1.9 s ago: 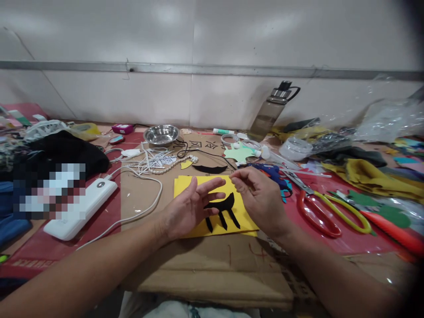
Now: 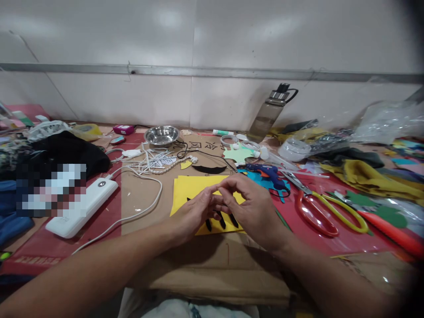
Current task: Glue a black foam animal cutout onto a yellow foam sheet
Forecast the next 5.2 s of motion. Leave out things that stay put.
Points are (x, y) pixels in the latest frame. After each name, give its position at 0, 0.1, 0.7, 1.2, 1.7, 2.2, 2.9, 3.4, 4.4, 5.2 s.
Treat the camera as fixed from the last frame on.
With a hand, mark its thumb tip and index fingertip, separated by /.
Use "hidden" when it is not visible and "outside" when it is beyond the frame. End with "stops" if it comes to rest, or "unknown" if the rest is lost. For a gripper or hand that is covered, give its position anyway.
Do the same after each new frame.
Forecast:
left hand: (210, 187)/(228, 189) (209, 189)/(229, 194) (219, 191)/(225, 183) (218, 190)/(220, 179) (209, 182)/(217, 178) (208, 183)/(220, 181) (217, 186)/(208, 206) (222, 185)/(218, 193) (211, 191)/(216, 195) (212, 192)/(215, 195)
right hand: (222, 188)/(220, 192) (217, 192)/(215, 195) (217, 193)/(217, 199) (217, 194)/(216, 197) (216, 194)/(213, 196) (223, 194)/(223, 200) (221, 195)/(226, 208) (223, 188)/(220, 191) (215, 197)/(210, 198) (213, 198)/(212, 199)

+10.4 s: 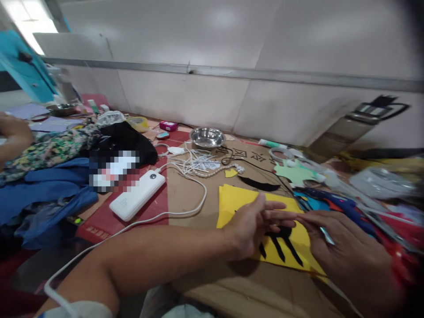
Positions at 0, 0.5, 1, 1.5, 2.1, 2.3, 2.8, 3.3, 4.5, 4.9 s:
yellow foam sheet with black animal cutout: (266, 225) (266, 225) (266, 225) (266, 225) (268, 224) (268, 224) (260, 217) (260, 224) (265, 223) (265, 223)
left hand: (259, 193)/(289, 208) (250, 181)/(280, 195) (273, 189)/(309, 210) (287, 197)/(310, 213) (263, 196)/(267, 198) (255, 199)/(260, 199) (245, 194)/(243, 187) (250, 185)/(246, 184) (242, 191)/(243, 185) (247, 188)/(240, 192)
right hand: (302, 219)/(300, 224) (294, 229)/(296, 237) (308, 208)/(303, 208) (322, 209)/(320, 213) (288, 193)/(281, 191) (291, 204)/(282, 199) (278, 210)/(268, 188) (297, 206)/(286, 196) outside/(236, 264) (400, 313)/(376, 308)

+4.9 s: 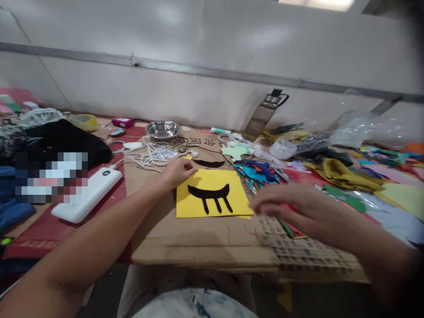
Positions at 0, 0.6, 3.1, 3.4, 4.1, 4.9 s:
black crescent cutout with yellow backing: (209, 164) (207, 162) (204, 173) stops
blue hot glue gun: (263, 167) (263, 167) (264, 165) (262, 161) (259, 149) (257, 154)
left hand: (198, 169)/(194, 173) (196, 165)/(194, 166) (196, 162)/(192, 161) (196, 163)/(191, 160) (198, 170)/(194, 166) (204, 163)/(200, 162)
right hand: (263, 214)/(260, 219) (220, 165)/(215, 160) (262, 167)/(265, 171) (264, 157)/(262, 158) (252, 162)/(254, 154) (250, 167)/(249, 160)

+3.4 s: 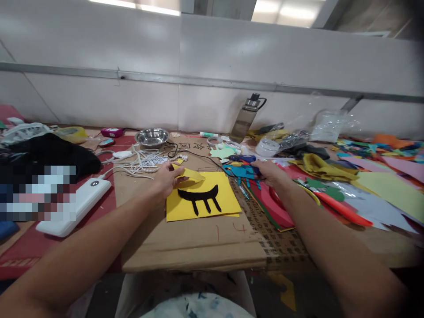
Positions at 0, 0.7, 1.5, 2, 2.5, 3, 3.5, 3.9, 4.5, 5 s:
black crescent cutout with yellow backing: (189, 178) (193, 178) (190, 177) (188, 170) (180, 170) (188, 184) stops
blue hot glue gun: (247, 161) (240, 150) (238, 155) (236, 156) (236, 154) (222, 168) (221, 171) stops
left hand: (184, 168)/(179, 165) (187, 174)/(183, 171) (191, 167)/(187, 166) (186, 164)/(180, 161) (184, 154)/(179, 153) (193, 184)/(189, 164) (194, 185)/(191, 168) (193, 184)/(191, 170) (194, 185)/(190, 174) (193, 183)/(187, 180)
right hand: (248, 157)/(247, 159) (234, 163)/(236, 155) (233, 168)/(232, 161) (231, 169)/(230, 164) (232, 168)/(229, 165) (220, 179)/(217, 178) stops

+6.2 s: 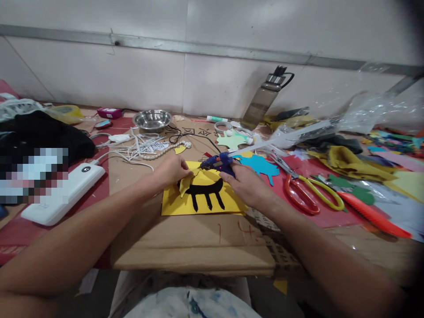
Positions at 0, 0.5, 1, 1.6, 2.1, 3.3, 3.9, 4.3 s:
blue hot glue gun: (222, 163) (221, 165) (224, 165) (224, 167) (223, 167) (228, 162) (231, 162) (227, 162)

